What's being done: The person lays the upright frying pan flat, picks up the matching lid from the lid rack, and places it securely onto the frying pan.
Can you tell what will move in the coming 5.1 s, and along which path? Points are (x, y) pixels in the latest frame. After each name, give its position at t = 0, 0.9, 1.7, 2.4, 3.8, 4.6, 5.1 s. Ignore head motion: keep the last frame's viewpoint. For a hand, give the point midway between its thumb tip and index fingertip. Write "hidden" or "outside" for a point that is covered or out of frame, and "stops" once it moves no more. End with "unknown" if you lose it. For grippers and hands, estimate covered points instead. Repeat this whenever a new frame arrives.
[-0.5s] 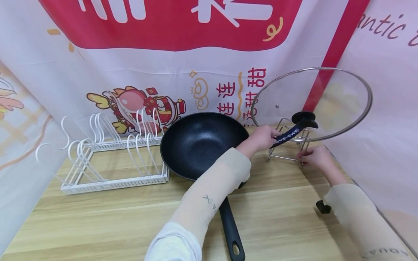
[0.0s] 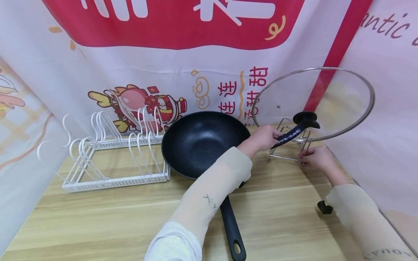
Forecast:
right hand: (295, 158) (296, 159) (297, 160) (295, 159) (300, 158) (291, 148) (285, 142)

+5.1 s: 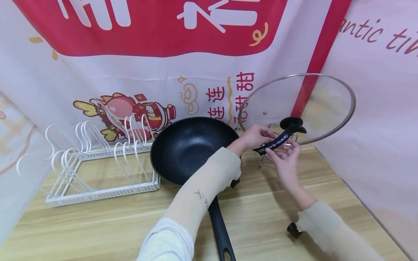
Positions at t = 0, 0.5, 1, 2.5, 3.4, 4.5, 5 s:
glass pan lid with black handle: (297, 109) (297, 110) (297, 110) (296, 109) (295, 104) (292, 99) (297, 96)
right hand: (273, 145) (270, 143) (268, 141) (267, 141) (265, 138) (265, 138) (269, 136)

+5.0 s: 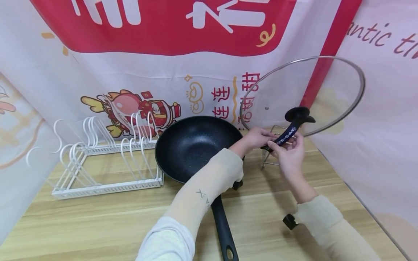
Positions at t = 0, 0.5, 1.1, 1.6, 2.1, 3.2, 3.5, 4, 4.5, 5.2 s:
glass pan lid with black handle: (302, 97) (302, 93) (302, 91) (303, 89) (304, 87) (294, 79) (288, 78) (279, 78) (268, 77) (252, 83)
left hand: (273, 139) (272, 139) (266, 139) (260, 137) (250, 131) (227, 112) (223, 109) (217, 109) (212, 109) (202, 113)
right hand: (274, 136) (275, 135) (277, 134) (278, 132) (279, 130) (275, 126) (272, 125) (268, 125) (262, 123) (253, 122)

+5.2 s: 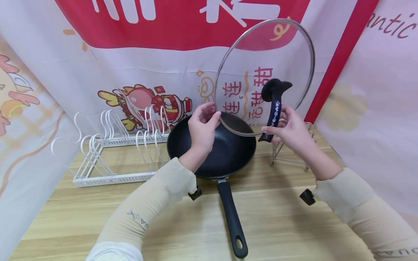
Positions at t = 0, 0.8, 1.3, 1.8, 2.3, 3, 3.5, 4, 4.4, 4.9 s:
glass pan lid with black handle: (265, 78) (251, 84) (243, 89) (237, 92) (233, 98) (227, 105) (224, 110) (220, 114) (217, 116) (217, 120)
left hand: (214, 108) (206, 115) (202, 121) (197, 125) (192, 131) (187, 136) (184, 139) (180, 142) (177, 144) (177, 146)
right hand: (265, 117) (259, 118) (253, 115) (248, 116) (244, 118) (237, 121) (235, 122) (230, 123) (228, 125) (225, 125)

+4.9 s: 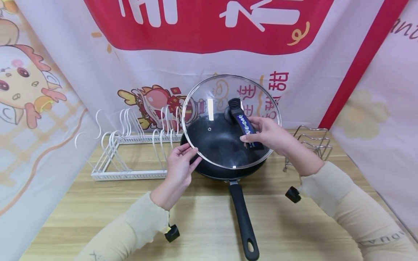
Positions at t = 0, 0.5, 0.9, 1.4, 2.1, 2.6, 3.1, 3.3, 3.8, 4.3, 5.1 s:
glass pan lid with black handle: (231, 122) (231, 123) (230, 125) (228, 127) (227, 129) (227, 131) (226, 133) (226, 134) (225, 135) (224, 137) (224, 139)
left hand: (191, 146) (191, 146) (191, 146) (190, 148) (190, 148) (190, 150) (190, 152) (189, 152) (189, 153) (187, 155) (187, 157)
right hand: (240, 127) (239, 123) (238, 122) (236, 122) (235, 122) (233, 124) (232, 126) (231, 127) (230, 127) (229, 129) (227, 131)

